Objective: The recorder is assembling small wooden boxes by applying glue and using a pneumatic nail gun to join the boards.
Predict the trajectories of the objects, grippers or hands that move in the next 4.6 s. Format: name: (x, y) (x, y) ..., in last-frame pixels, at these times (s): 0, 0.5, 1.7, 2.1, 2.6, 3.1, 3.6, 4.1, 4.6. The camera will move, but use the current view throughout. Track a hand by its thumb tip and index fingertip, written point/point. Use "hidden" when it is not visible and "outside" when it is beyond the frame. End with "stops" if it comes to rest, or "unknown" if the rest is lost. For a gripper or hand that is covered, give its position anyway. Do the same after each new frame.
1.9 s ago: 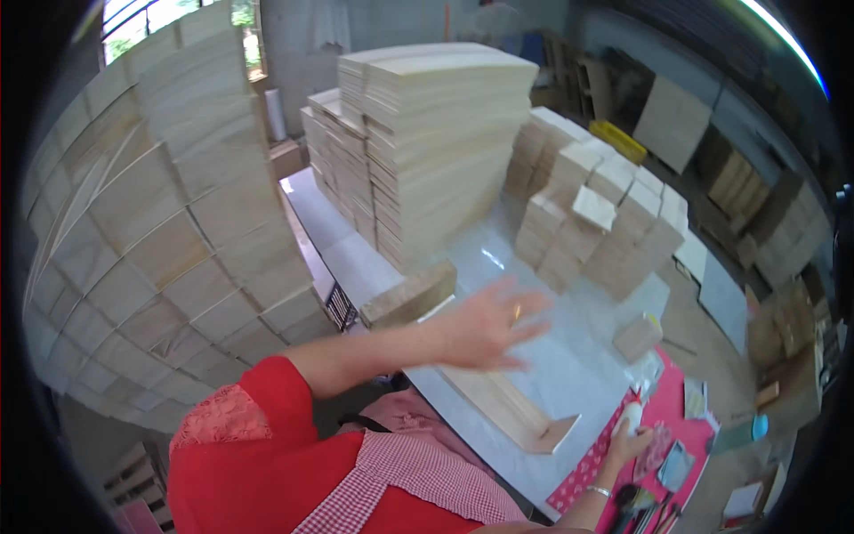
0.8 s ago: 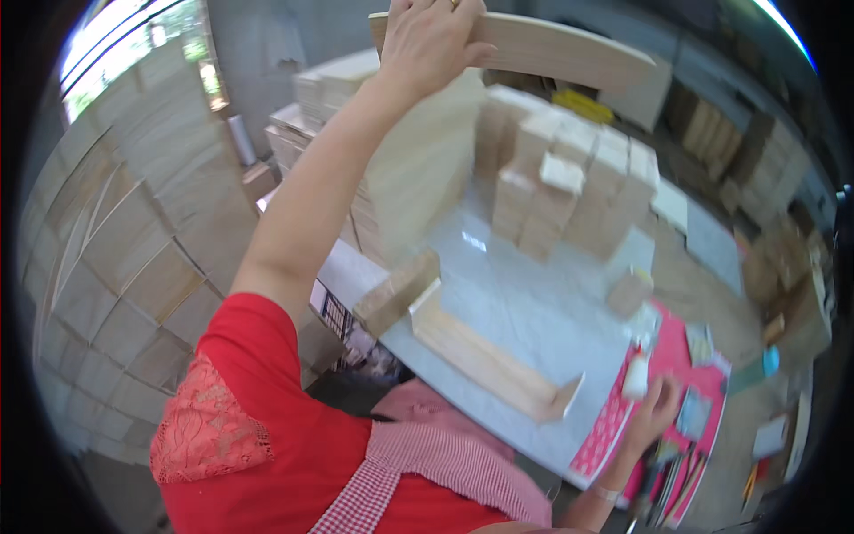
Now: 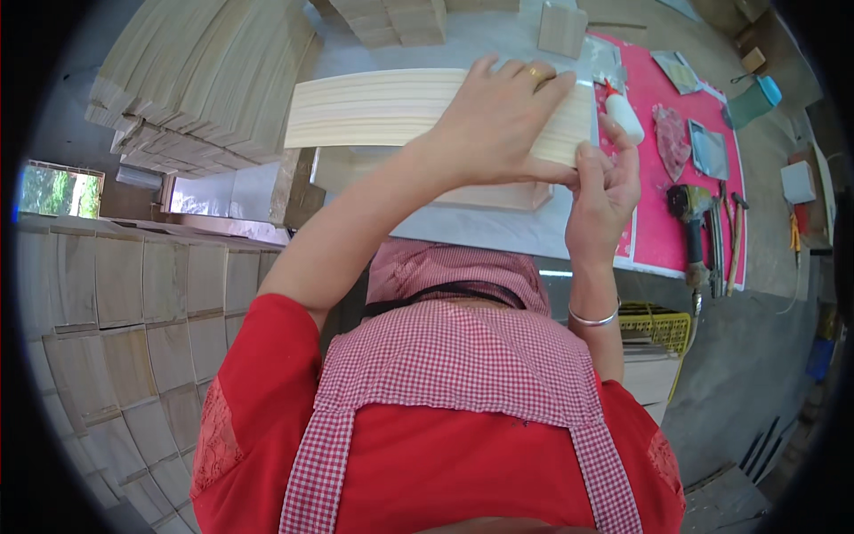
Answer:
long pale wooden board: (434, 107) (413, 133) (420, 162) (422, 162) (424, 162) (426, 161) (427, 161) (422, 164) (406, 162)
wooden box frame with two short ends: (460, 195) (460, 195) (434, 192) (430, 193) hidden hidden hidden hidden (403, 200)
yellow and black pneumatic nail gun: (691, 224) (691, 224) (691, 224) (691, 224) (691, 224) (691, 224) (691, 224) (691, 213) (709, 192)
left hand: (566, 168)/(571, 80) (521, 177)/(532, 96) (511, 212)/(525, 138) unknown
right hand: (590, 143)/(603, 120) (561, 200)/(584, 142) (510, 220)/(528, 154) (513, 222)/(528, 151) (508, 248)/(534, 194) (504, 247)/(531, 198) (507, 225)/(546, 158) (683, 232)/(711, 224) (699, 224)/(712, 215)

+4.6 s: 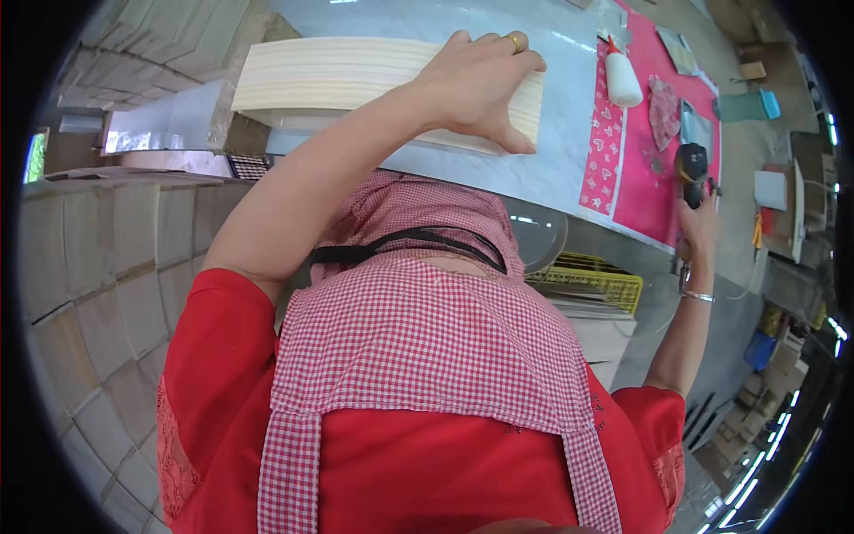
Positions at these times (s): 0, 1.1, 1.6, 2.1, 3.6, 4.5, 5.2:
long pale wooden board: (387, 75) (373, 81) (382, 74) (380, 74) (501, 84) (495, 97) (485, 95)
wooden box frame with two short ends: (374, 121) (359, 122) (365, 120) (367, 121) (469, 121) (455, 121) (459, 123)
yellow and black pneumatic nail gun: (693, 171) (623, 147) (640, 96) (627, 72) (701, 146) (566, 44) (562, 33)
left hand: (519, 141)/(536, 66) (519, 137)/(528, 72) (519, 139)/(513, 76) (520, 143)/(514, 81) (379, 44)/(399, 37) (451, 49)/(446, 64) (443, 129)/(445, 41)
right hand: (679, 199)/(692, 194) (629, 201)/(647, 165) (646, 149)/(656, 124) (637, 118)/(640, 87) (705, 190)/(717, 173) (612, 107)/(603, 58) (606, 104)/(593, 48)

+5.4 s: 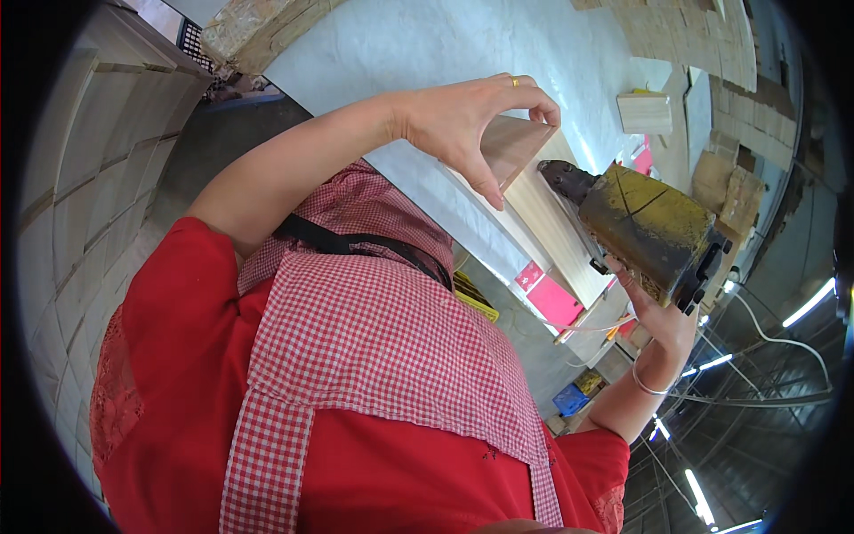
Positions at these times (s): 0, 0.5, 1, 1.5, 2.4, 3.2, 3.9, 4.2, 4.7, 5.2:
long pale wooden board: (560, 224) (564, 223) (563, 223) (564, 231) (559, 238) (582, 211) (547, 258) (561, 190) (586, 263) (596, 292)
wooden box frame with two short ends: (520, 224) (520, 223) (518, 225) (519, 230) (513, 235) (479, 235) (473, 272) (473, 219) (517, 273) (531, 295)
yellow and black pneumatic nail gun: (640, 227) (659, 189) (657, 187) (635, 242) (613, 250) (611, 291) (586, 278) (586, 342) stops
left hand: (488, 198)/(553, 124) (486, 202)/(553, 125) (487, 203)/(553, 126) (489, 181)/(530, 117) (486, 155)/(525, 112) (443, 81)/(468, 53) (432, 92)/(484, 55) (427, 54)/(436, 24) (465, 149)/(536, 94) (495, 186)/(584, 157)
right hand: (612, 273)/(638, 239) (631, 234)/(659, 203) (629, 229)/(651, 202) (614, 275)/(638, 243) (596, 287)/(623, 252) (592, 296)/(614, 292) (572, 275)/(593, 275) (574, 285)/(571, 264) (578, 314)/(582, 286) (577, 324)/(587, 295)

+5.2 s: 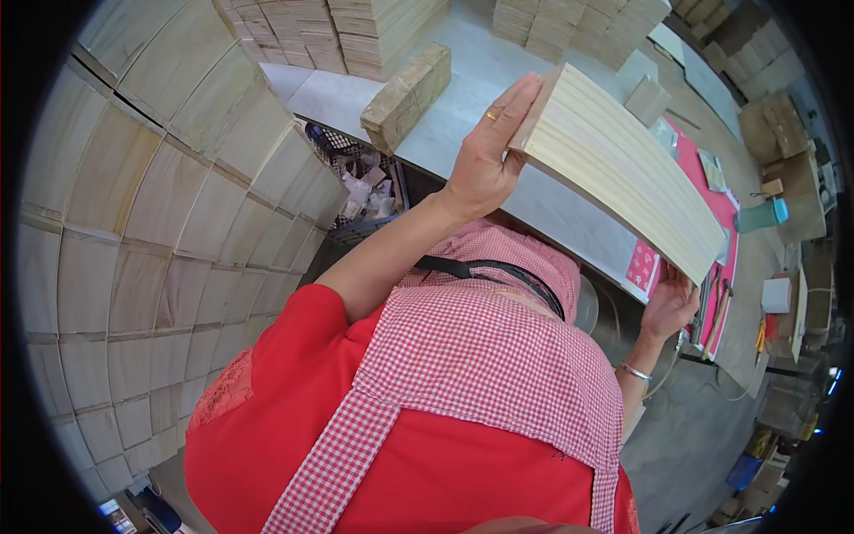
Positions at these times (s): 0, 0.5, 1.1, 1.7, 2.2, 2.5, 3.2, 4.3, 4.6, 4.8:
long pale wooden board: (634, 171) (579, 139) (591, 149) stops
wooden box frame with two short ends: (594, 198) (560, 171) (570, 178) stops
yellow and black pneumatic nail gun: (705, 296) (705, 296) (728, 253) (736, 297) (727, 313) (717, 314) (701, 278) stops
silver strip of nails: hidden hidden hidden hidden hidden hidden hidden (716, 256) (700, 269) (698, 270)
left hand: (526, 136)/(532, 82) (468, 128)/(465, 111) (592, 252)/(610, 240) (676, 292)/(675, 291) (625, 307)/(619, 315) (605, 317)/(596, 325) (610, 317)/(611, 318) stops
right hand: (697, 288)/(689, 255) (646, 237)/(655, 226) (701, 280)/(713, 284) (703, 315)/(701, 312) (698, 326)/(698, 324) (690, 329)/(687, 327) (712, 296)/(708, 309) (717, 278)/(719, 274) (714, 282)/(717, 275) (706, 283)/(708, 280)

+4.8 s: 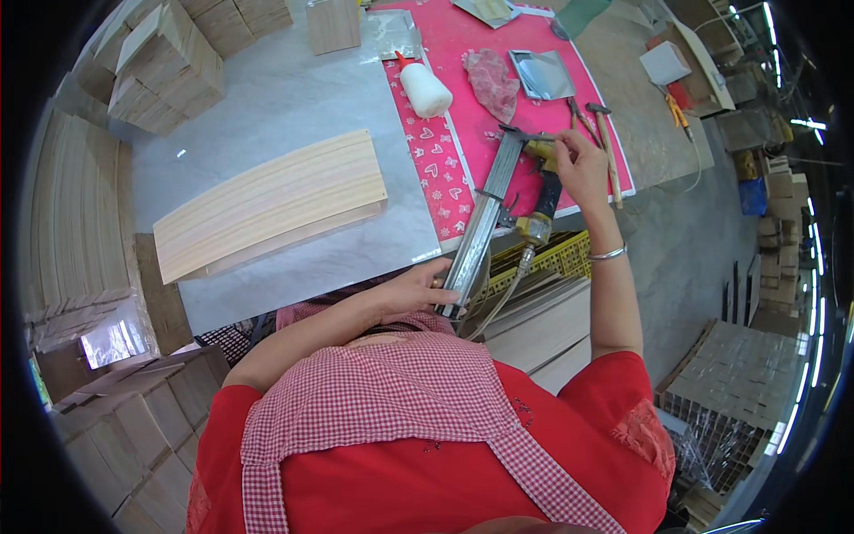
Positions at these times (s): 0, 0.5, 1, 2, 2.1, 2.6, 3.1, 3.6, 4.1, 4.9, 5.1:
long pale wooden board: (270, 198) (270, 198) (270, 198) (270, 198) (270, 198) (270, 198) (270, 198) (270, 198) (270, 198) (286, 185) (285, 179)
wooden box frame with two short ends: (284, 239) (284, 239) (284, 239) (284, 239) (284, 239) (284, 239) (284, 239) (284, 239) (284, 239) (331, 212) (339, 213)
yellow and black pneumatic nail gun: (534, 171) (524, 173) (522, 172) (526, 173) (524, 172) (525, 172) (525, 175) (531, 175) (591, 200) (422, 146) (293, 180)
silver strip of nails: (536, 138) (511, 137) (519, 146) (511, 166) (509, 167) (504, 157) (502, 157) hidden hidden hidden hidden
left hand: (459, 296)/(466, 273) (460, 296)/(466, 276) (461, 296)/(467, 278) (458, 301)/(466, 280) (456, 301)/(466, 280) (457, 301)/(466, 281) (458, 309)/(466, 278) (448, 318)/(445, 285) (461, 289)/(456, 261) (268, 241)/(230, 215) (273, 220)/(227, 194)
right hand: (557, 144)/(557, 140) (539, 133)/(541, 139) (520, 144)/(530, 149) (517, 153)/(521, 150) (512, 155)/(518, 150) (503, 155)/(512, 147) (501, 157)/(511, 141) (546, 176)/(554, 183) (595, 216)/(603, 217) (458, 183)/(464, 150) (356, 214)/(334, 156)

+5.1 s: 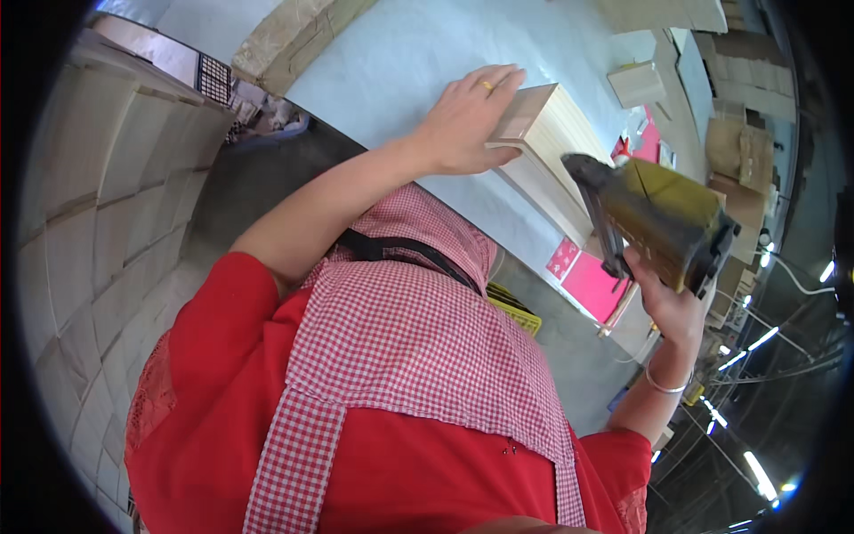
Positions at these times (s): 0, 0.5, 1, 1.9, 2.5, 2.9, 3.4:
long pale wooden board: (580, 150) (584, 185) (582, 185) (579, 117) (565, 108) (578, 115) (571, 113)
wooden box frame with two short ends: (544, 191) (543, 192) (542, 192) (513, 169) (517, 156) (534, 156) (516, 180)
yellow and black pneumatic nail gun: (654, 220) (636, 182) (631, 175) (670, 278) (621, 257) (635, 275) (635, 275)
left hand: (508, 132)/(524, 77) (507, 137)/(532, 80) (506, 137)/(531, 81) (501, 65)/(455, 55) (479, 36)/(446, 40) (425, 46)/(433, 48) outside/(457, 16)
right hand: (632, 259)/(655, 225) (621, 232)/(639, 188) (610, 226)/(632, 194) (642, 290)/(663, 283) (607, 264)/(625, 262) (608, 245)/(592, 218) (663, 215)/(621, 184)

